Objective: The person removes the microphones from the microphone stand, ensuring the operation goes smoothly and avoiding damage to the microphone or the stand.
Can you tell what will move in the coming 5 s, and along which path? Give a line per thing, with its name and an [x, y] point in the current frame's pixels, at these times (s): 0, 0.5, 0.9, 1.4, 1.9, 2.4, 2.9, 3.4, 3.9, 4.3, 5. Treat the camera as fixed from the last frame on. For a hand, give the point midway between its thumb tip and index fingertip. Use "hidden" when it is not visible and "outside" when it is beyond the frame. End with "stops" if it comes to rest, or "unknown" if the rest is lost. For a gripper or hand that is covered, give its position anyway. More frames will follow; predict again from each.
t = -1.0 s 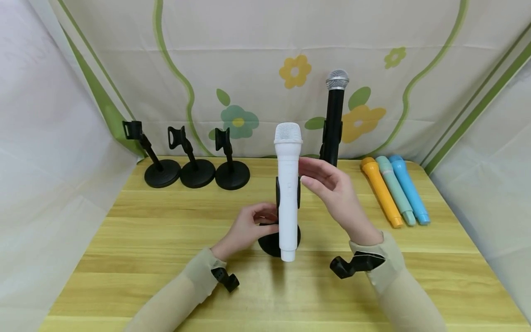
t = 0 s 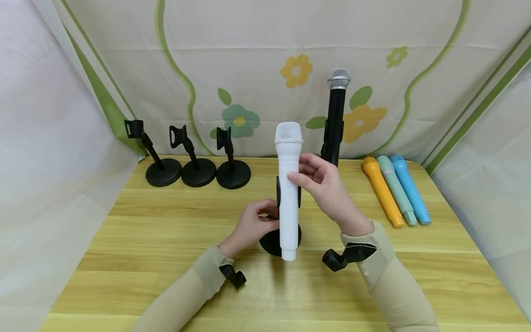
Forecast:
white microphone: [289, 188] [288, 187] [290, 178] [290, 173] [289, 173] [289, 173] [289, 168] [290, 158] [288, 155] [289, 156] [290, 151]
right hand: [289, 168] [290, 166] [292, 155] [292, 151] [289, 169] [288, 170] [288, 164] [290, 150] [291, 151] [290, 161] [291, 153]

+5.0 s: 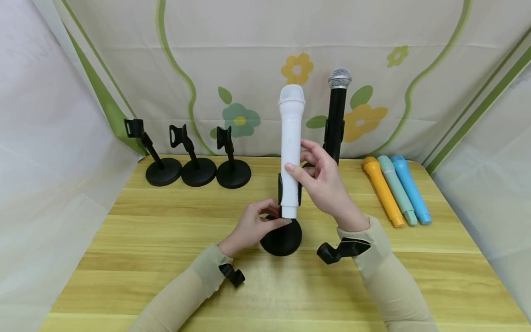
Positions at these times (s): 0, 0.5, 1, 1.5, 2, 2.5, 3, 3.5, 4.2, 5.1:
white microphone: [290, 150] [292, 141] [293, 135] [297, 126] [312, 116] [320, 114] [330, 115] [337, 120] [347, 123] [359, 136]
right hand: [291, 153] [292, 142] [294, 135] [299, 126] [312, 119] [319, 117] [327, 117] [335, 121] [340, 129] [357, 146]

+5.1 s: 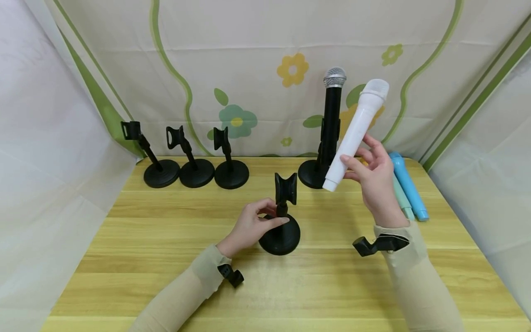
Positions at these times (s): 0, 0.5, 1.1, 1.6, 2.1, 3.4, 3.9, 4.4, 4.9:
white microphone: [354, 135] [372, 137] [380, 143] [377, 154] [368, 171] [364, 190] stops
right hand: [352, 144] [364, 153] [378, 160] [381, 166] [374, 179] [370, 192] [372, 195] [377, 190] [375, 170]

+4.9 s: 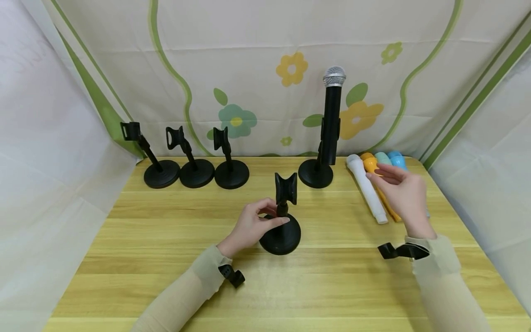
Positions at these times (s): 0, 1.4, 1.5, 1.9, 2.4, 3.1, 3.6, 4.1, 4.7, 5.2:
right hand: [375, 169] [304, 178] [298, 177] [281, 173] [284, 180] [284, 186] [286, 186] [286, 187] [286, 192] [287, 191]

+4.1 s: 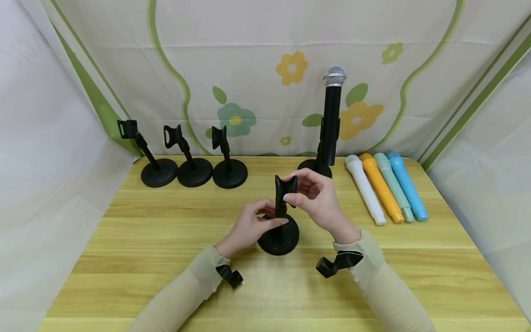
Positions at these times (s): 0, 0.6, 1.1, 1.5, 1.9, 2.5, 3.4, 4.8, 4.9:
black microphone stand with round base: [279, 232] [279, 232] [279, 232] [279, 232] [278, 232] [278, 232] [279, 232] [270, 185] [269, 181]
left hand: [285, 218] [284, 218] [284, 218] [284, 218] [284, 218] [285, 218] [284, 219] [272, 163] [270, 159]
right hand: [286, 188] [286, 192] [286, 192] [286, 193] [285, 192] [295, 191] [329, 162] [322, 148] [322, 148]

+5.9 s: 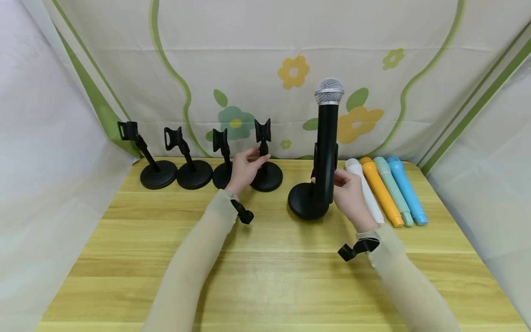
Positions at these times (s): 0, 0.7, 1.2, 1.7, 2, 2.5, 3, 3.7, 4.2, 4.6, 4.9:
black microphone with silver head: [327, 141] [309, 164] [286, 182] [283, 184] [283, 183] [283, 183] [283, 182] [283, 182] [284, 176] [283, 172] [283, 172]
black microphone stand with round base: [309, 198] [293, 216] [274, 231] [271, 232] stops
left hand: [266, 150] [269, 149] [258, 151] [265, 178] [273, 199] [281, 215] stops
right hand: [319, 178] [305, 196] [287, 210] [285, 210] [302, 191] [298, 168] [282, 176] [283, 176] [283, 169] stops

